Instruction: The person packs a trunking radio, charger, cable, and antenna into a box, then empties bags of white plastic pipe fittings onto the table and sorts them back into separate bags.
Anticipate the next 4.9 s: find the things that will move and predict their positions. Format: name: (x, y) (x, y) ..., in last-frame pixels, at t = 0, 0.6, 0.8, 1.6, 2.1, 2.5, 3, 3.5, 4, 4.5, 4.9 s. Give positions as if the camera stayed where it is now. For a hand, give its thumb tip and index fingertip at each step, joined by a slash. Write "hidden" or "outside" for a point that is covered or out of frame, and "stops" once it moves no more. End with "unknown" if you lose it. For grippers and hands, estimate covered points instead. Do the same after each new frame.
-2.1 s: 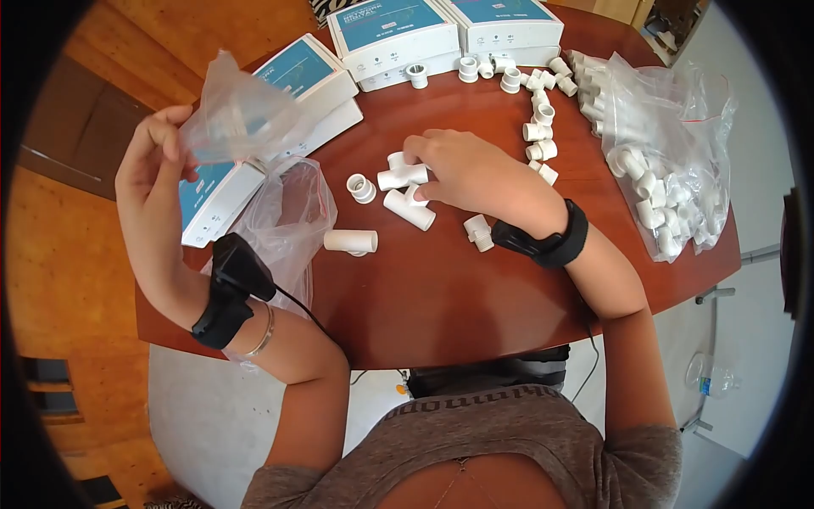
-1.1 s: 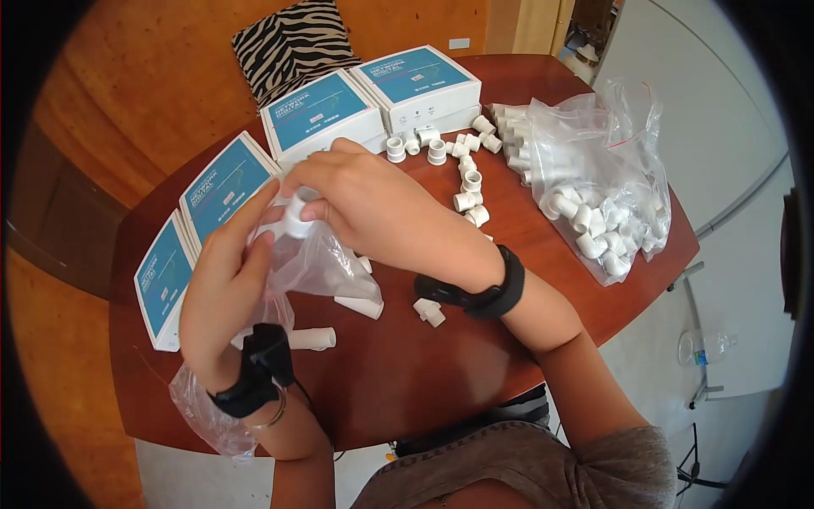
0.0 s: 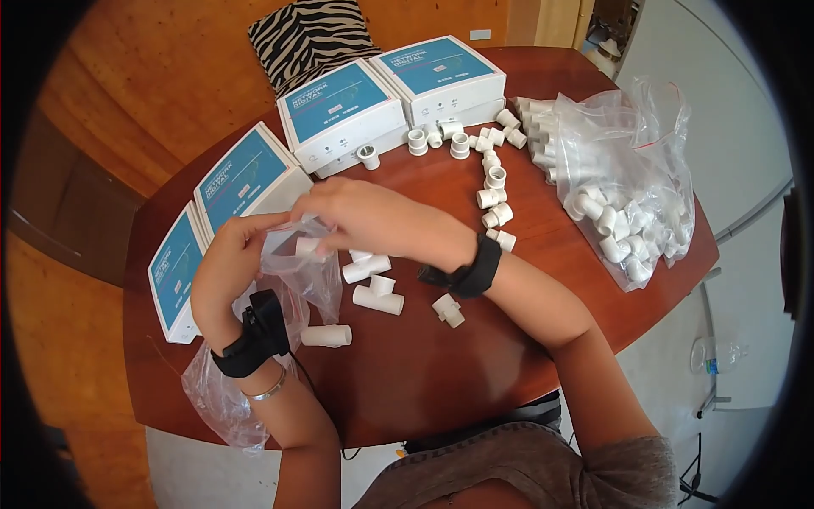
small clear plastic bag: (305, 265) (306, 242) (311, 237) (297, 236) (333, 226) (332, 199) (313, 205) (327, 225) (329, 200) (314, 218) (331, 218)
white female pipe adapter: (369, 158) (369, 158) (373, 161) (310, 234) (337, 206) hidden hidden hidden hidden hidden hidden
white female pipe adapter: (459, 145) (459, 145) (459, 145) (459, 145) (459, 145) (459, 145) (459, 145) hidden hidden hidden (320, 225)
left hand: (264, 234)/(289, 216) (254, 212)/(284, 214) (267, 223)/(293, 210) (264, 229)/(282, 200) (307, 232)/(315, 187) (314, 219)/(314, 155) (283, 206)/(293, 161) (283, 223)/(306, 195) (300, 205)/(321, 164) (289, 219)/(312, 178) (287, 214)/(306, 169)
right hand: (322, 250)/(306, 218) (383, 189)/(367, 171) (385, 191)/(377, 175) (329, 265)/(324, 258) (378, 159)/(378, 148) (407, 171)/(415, 158) (332, 213)/(311, 197) (439, 152)/(443, 146) (408, 142)/(410, 141) (331, 228)/(324, 225) (338, 190)/(340, 183)

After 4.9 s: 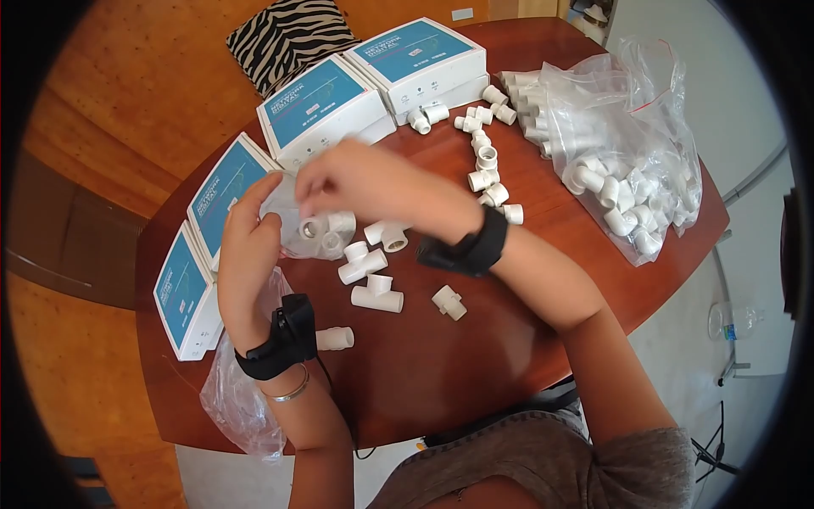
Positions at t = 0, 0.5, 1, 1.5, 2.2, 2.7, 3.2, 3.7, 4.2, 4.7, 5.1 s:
small clear plastic bag: (315, 223) (312, 226) (313, 227) (313, 229) (289, 230) (297, 234) (296, 236) (288, 232) (361, 312) (570, 132) (556, 160)
white female pipe adapter: (487, 157) (487, 157) (487, 157) (486, 162) (292, 217) hidden hidden hidden hidden hidden hidden
white male pipe adapter: (449, 303) (449, 303) (449, 303) (449, 303) (449, 303) (449, 303) (449, 303) (437, 297) (433, 278) (430, 261) (430, 261)
left hand: (270, 225)/(285, 176) (282, 210)/(288, 181) (288, 211)/(292, 184) (291, 210)/(292, 186) (266, 222)/(289, 187) (243, 237)/(266, 197) (259, 232)/(272, 195) (247, 233)/(262, 190) (296, 240)/(248, 117) (263, 278)/(248, 251) (282, 284)/(273, 254)
right hand: (316, 194)/(319, 186) (483, 103)/(488, 91) (471, 142)/(483, 127) (480, 166)/(483, 150) (301, 248)/(303, 233) (338, 180)/(330, 168) (467, 274)/(435, 251) (441, 303)/(444, 289) (351, 285)/(337, 237) (555, 75)/(560, 85) (573, 107)/(578, 115)

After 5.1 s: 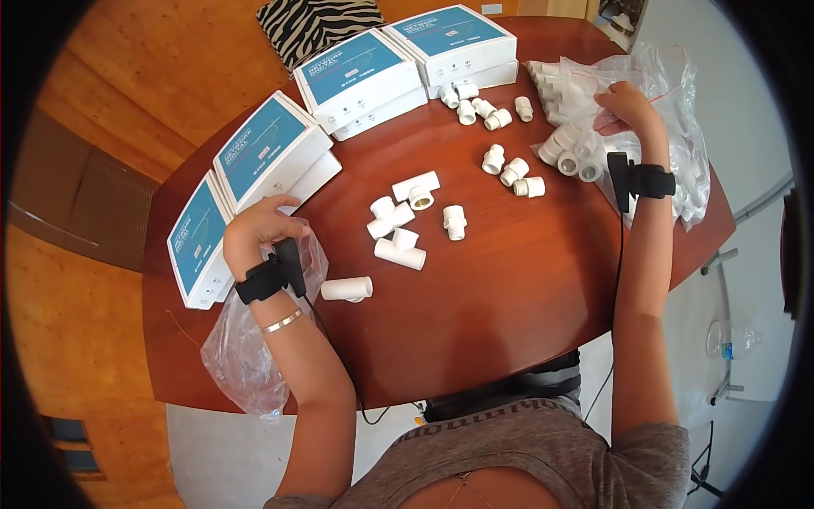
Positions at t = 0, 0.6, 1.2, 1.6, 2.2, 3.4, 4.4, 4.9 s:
small clear plastic bag: (576, 143) (516, 138) (493, 217) (492, 218) (493, 233) (541, 44) stops
large clear zip bag: (252, 337) (252, 337) (252, 337) (252, 337) (252, 337) (252, 337) (263, 303) (101, 278)
white female pipe adapter: (467, 89) (467, 89) (467, 89) (467, 116) (464, 212) hidden hidden hidden
left hand: (305, 232)/(298, 205) (411, 135)/(398, 101) (443, 197)/(448, 170) (436, 224)/(449, 200) (421, 218)/(424, 187) (153, 241)/(155, 232) (228, 246)/(240, 263) (77, 313)/(58, 301)
right hand: (594, 96)/(598, 105) (523, 102)/(542, 107) (482, 93)/(473, 89) (467, 95)/(459, 89) (471, 230)/(455, 200) (556, 13)/(563, 23) (576, 65)/(581, 70) (373, 247)/(337, 236)

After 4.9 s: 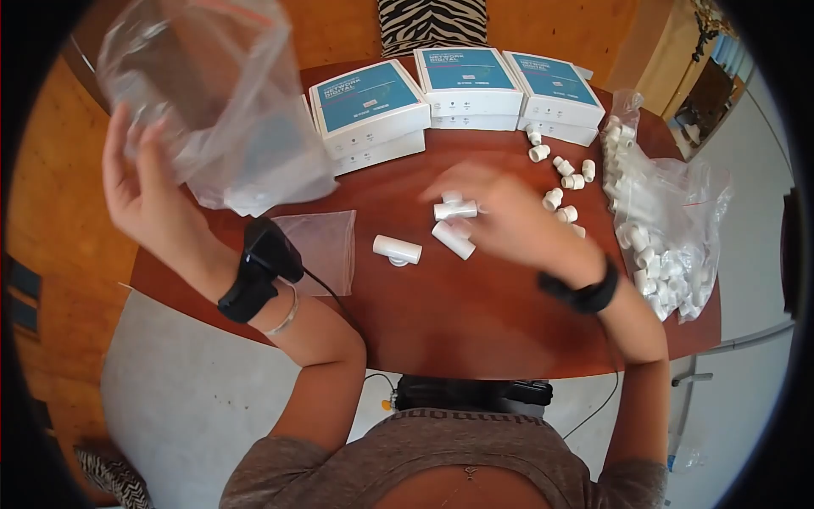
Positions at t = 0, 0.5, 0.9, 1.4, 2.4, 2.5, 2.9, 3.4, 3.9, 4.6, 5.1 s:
large clear zip bag: (216, 108) (262, 160) (394, 208) (447, 214) stops
clear zip bag with red seal: (318, 248) (339, 282) (491, 233) (356, 161) (359, 169) (369, 158) (453, 182) (517, 191) (484, 183) (525, 205) (511, 212)
left hand: (150, 131)/(131, 109) (188, 152)/(196, 123) (380, 146)/(376, 132) (377, 125)/(382, 111) (378, 144)/(374, 155) (392, 110)/(389, 124) (475, 113)/(455, 92) (531, 141)/(499, 145) (502, 129)/(471, 136) (524, 129)/(522, 119) (479, 104)/(473, 109)
right hand: (460, 217)/(438, 195) (394, 315)/(392, 313) (523, 184)/(516, 170) (649, 237)/(640, 211) (646, 270)/(629, 236) (645, 268)/(628, 233) (650, 192)/(621, 153) (572, 200)/(566, 148) (647, 228)/(644, 172) (673, 204)/(655, 138) (537, 159)/(533, 135)

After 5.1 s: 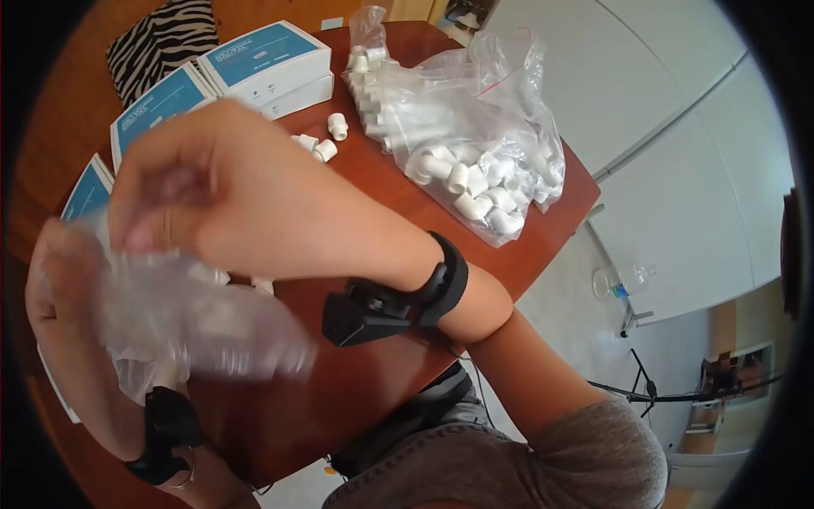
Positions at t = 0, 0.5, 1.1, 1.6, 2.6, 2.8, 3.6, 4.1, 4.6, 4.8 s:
clear zip bag with red seal: (197, 318) (166, 292) (157, 246) (151, 249) (159, 255) (158, 219) (202, 244) (203, 240) (203, 240) (194, 241)
white male pipe adapter: (259, 278) (259, 278) (259, 278) (259, 278) (257, 281) (234, 183) hidden hidden hidden hidden
white male pipe adapter: (295, 195) (295, 195) (240, 207) (181, 223) hidden hidden hidden hidden hidden hidden
white male pipe adapter: (325, 203) (325, 203) (325, 203) (325, 203) (325, 203) (325, 203) (325, 203) (214, 131) hidden hidden
left hand: (63, 245)/(86, 229) (92, 261)/(116, 282) (187, 302)/(180, 311) (189, 271)/(178, 256) (111, 237)/(126, 199) (120, 228)/(120, 160) (173, 268)/(161, 198) (171, 267)/(159, 199) (165, 261)/(150, 199) (153, 259)/(138, 202)
right hand: (147, 254)/(126, 222) (228, 184)/(219, 155) (276, 190)/(268, 180) (180, 242)/(165, 204) (265, 286)/(269, 274) (254, 205)/(257, 180) (305, 197)/(297, 171) (226, 156)/(234, 152) (255, 208)/(246, 169) (323, 225)/(323, 189)

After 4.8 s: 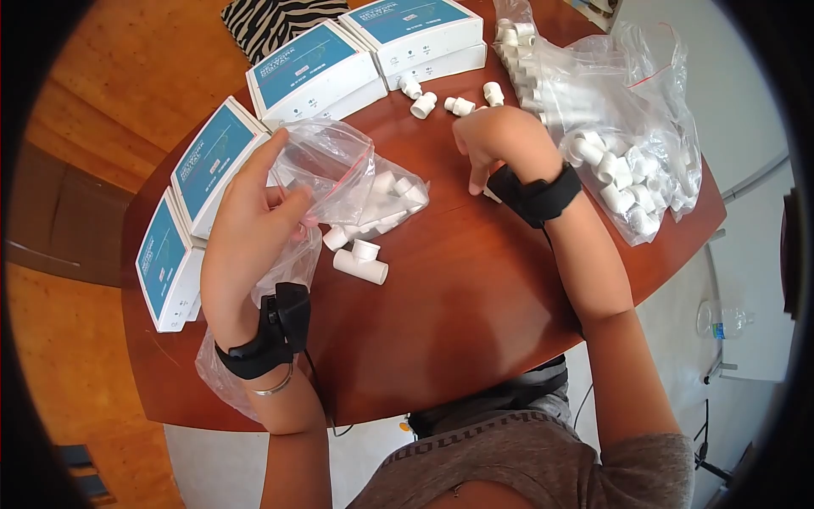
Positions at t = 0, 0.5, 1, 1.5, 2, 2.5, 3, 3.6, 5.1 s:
clear zip bag with red seal: (350, 182) (352, 177) (351, 175) (353, 175) (349, 195) (348, 183) (348, 183) (356, 206) (353, 200)
white male pipe adapter: (491, 191) (345, 65) hidden hidden hidden hidden hidden hidden hidden
white male pipe adapter: (459, 106) (440, 89) (420, 73) (400, 58) (331, 156) hidden hidden hidden hidden
white male pipe adapter: (493, 94) (493, 94) (493, 94) (493, 94) (493, 94) (460, 103) (422, 116) (282, 152) hidden
white male pipe adapter: (411, 87) (411, 87) (411, 87) (411, 87) (411, 87) (411, 87) (411, 87) (411, 87) (394, 124)
left hand: (304, 192)/(289, 139) (310, 193)/(299, 134) (299, 194)/(294, 134) (302, 195)/(297, 135) (299, 192)/(298, 133) (289, 204)/(292, 145) (302, 206)/(296, 147) (311, 206)/(303, 146) (319, 238)/(313, 155)
right hand: (477, 189)/(479, 154) (349, 78)/(377, 51) (438, 107)/(445, 84) (409, 86)/(406, 55) (331, 171)/(300, 124) (448, 115)/(462, 80) (423, 129)/(410, 115) (317, 173)/(305, 170) (412, 139)/(407, 123)

